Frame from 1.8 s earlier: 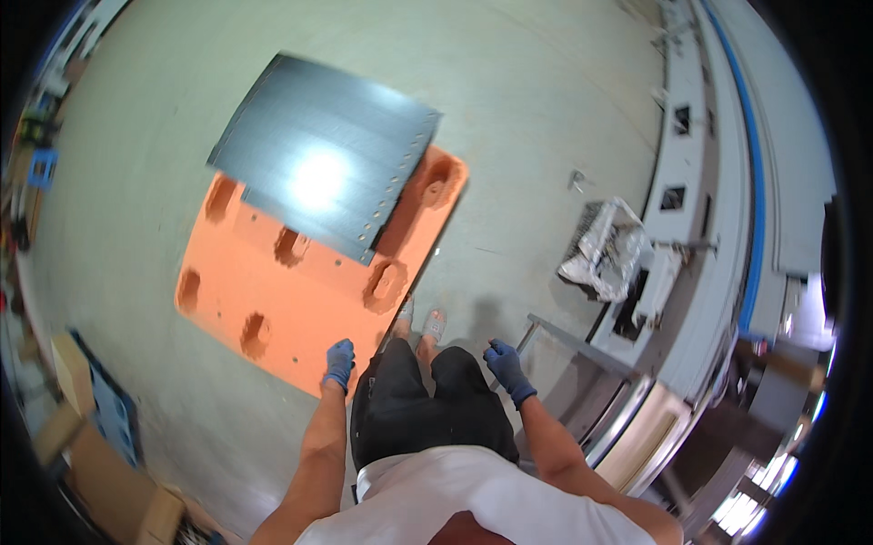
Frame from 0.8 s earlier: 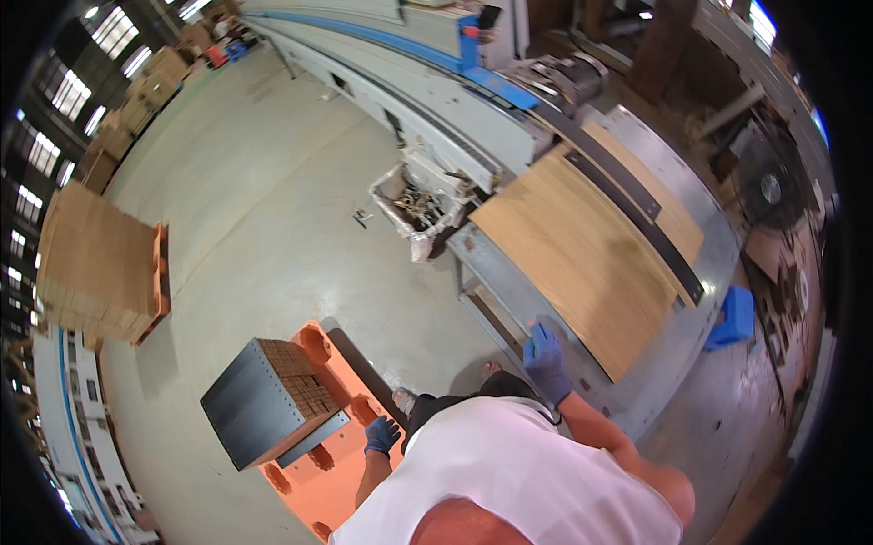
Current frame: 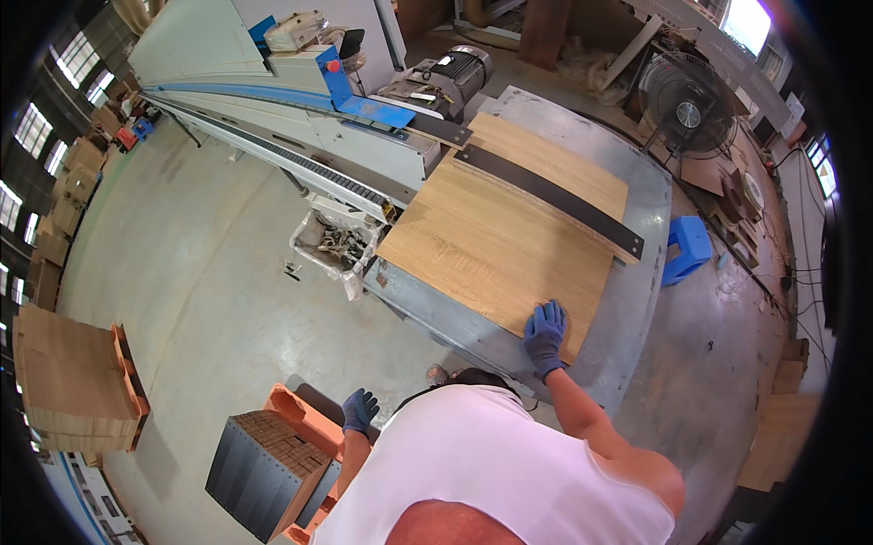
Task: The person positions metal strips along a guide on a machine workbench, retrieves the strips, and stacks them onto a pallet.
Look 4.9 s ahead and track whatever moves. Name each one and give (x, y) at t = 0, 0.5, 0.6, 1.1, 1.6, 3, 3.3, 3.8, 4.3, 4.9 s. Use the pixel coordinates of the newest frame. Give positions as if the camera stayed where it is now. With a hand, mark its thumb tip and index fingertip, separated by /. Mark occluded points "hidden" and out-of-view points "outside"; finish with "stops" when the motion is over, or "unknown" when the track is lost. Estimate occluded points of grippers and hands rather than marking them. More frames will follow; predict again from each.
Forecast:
left hand: (361, 391)/(364, 389) (378, 410)/(374, 405) (379, 411)/(373, 404) (364, 393)/(368, 391) (372, 389)/(377, 388) (366, 385)/(367, 386) (367, 381)/(368, 382) (369, 394)/(370, 395) stops

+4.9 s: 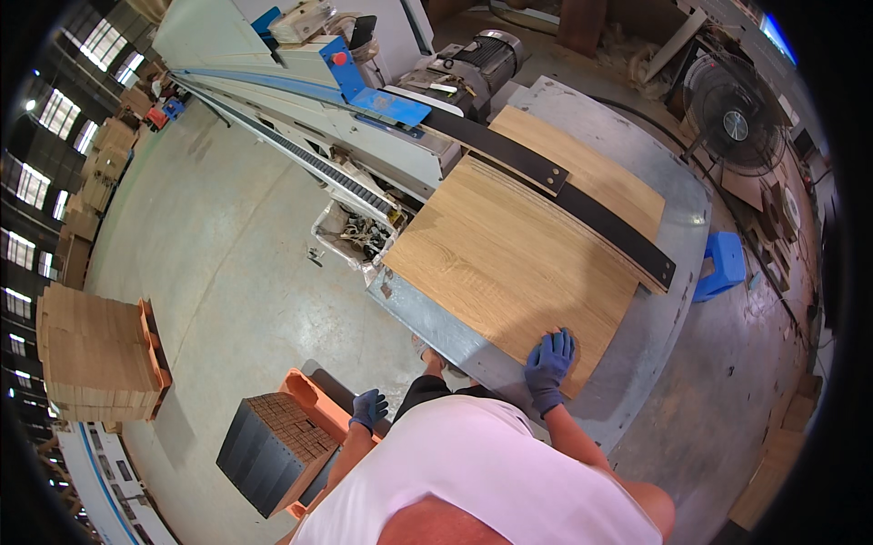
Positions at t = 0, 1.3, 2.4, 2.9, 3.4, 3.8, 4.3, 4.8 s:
stack of long black strips with holes: (581, 210) (581, 210) (581, 210) (581, 210) (581, 210) (581, 210) (571, 195) (575, 188)
left hand: (377, 389)/(379, 389) (382, 375)/(382, 374) (384, 372)/(384, 372) (382, 375)/(383, 375) (386, 373)/(388, 373) (388, 377)/(390, 375) (395, 366)/(396, 365) (385, 373)/(388, 372)

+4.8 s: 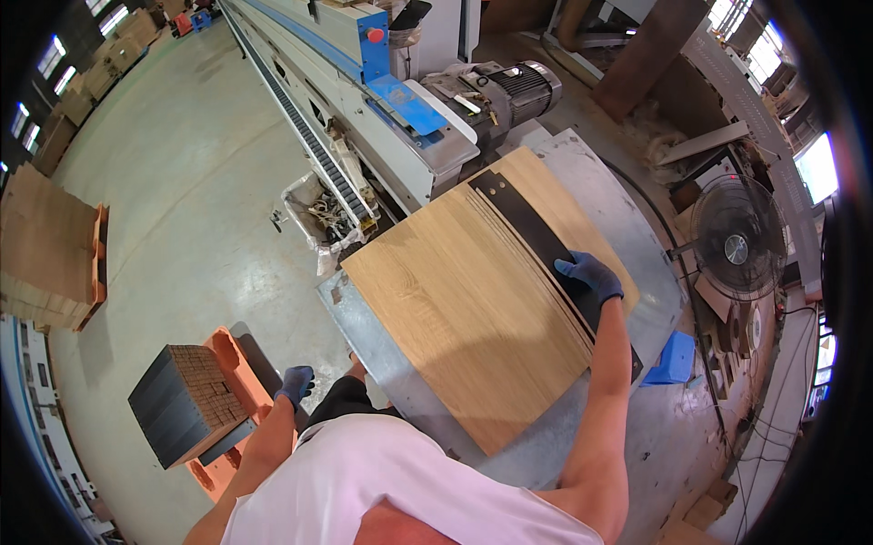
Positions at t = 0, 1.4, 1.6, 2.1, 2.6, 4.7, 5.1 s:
stack of long black strips with holes: (562, 262) (435, 379) (433, 365) (452, 322) (465, 324) (459, 323) (454, 328)
left hand: (312, 368)/(315, 368) (327, 346)/(334, 331) (341, 340)/(340, 315) (381, 226)/(395, 230) (419, 245)/(433, 242) (429, 255)/(442, 253) (426, 253)/(438, 249)
right hand: (559, 263)/(567, 256) (446, 396)/(442, 353) (459, 386)/(444, 344) (476, 375)/(496, 327) (476, 372)/(505, 332) (491, 394)/(523, 352) (496, 391)/(522, 351)

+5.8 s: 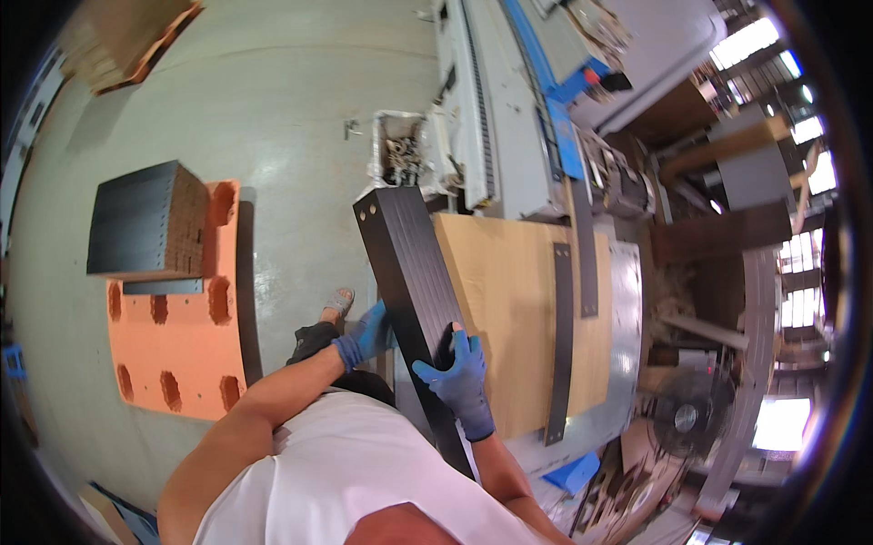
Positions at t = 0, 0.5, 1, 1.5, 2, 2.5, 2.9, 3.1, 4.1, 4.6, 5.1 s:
stack of long black strips with holes: (420, 313) (211, 294) (118, 315) (121, 320) (148, 298) (152, 292) (166, 294) (167, 288) (158, 281) (156, 278) (151, 277)
left hand: (399, 301)/(417, 302) (241, 298)/(276, 273) (148, 328)/(157, 312) (139, 333)/(145, 323) (145, 307)/(150, 299) (149, 298)/(153, 294) (155, 295)/(156, 299) (155, 292)/(157, 296) (153, 281)/(160, 279) (164, 280)/(172, 283) (224, 357)/(235, 361)
right hand: (421, 364)/(459, 323) (280, 304)/(289, 254) (150, 318)/(153, 300) (174, 341)/(179, 313) (188, 310)/(191, 298) (196, 301)/(197, 290) (212, 296)/(212, 286) (220, 298)/(225, 294) (212, 278)/(219, 282) (218, 275)/(225, 279) (276, 283)/(278, 285)

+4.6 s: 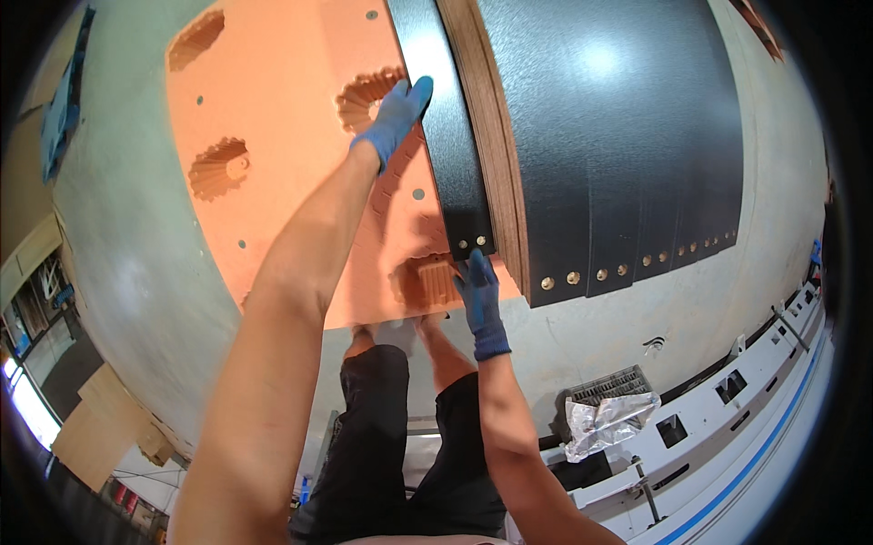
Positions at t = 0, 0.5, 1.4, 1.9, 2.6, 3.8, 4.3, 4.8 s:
stack of long black strips with holes: (439, 98) (435, 79) (435, 79) (435, 79) (435, 79) hidden hidden hidden
left hand: (428, 83)/(422, 96) (326, 341)/(328, 350) (335, 374)/(329, 382) (322, 404)/(316, 398) (526, 482)/(522, 469) (534, 538)/(551, 531) stops
right hand: (475, 255)/(466, 252) (478, 379)/(477, 388) (449, 492)/(452, 496) outside outside stops

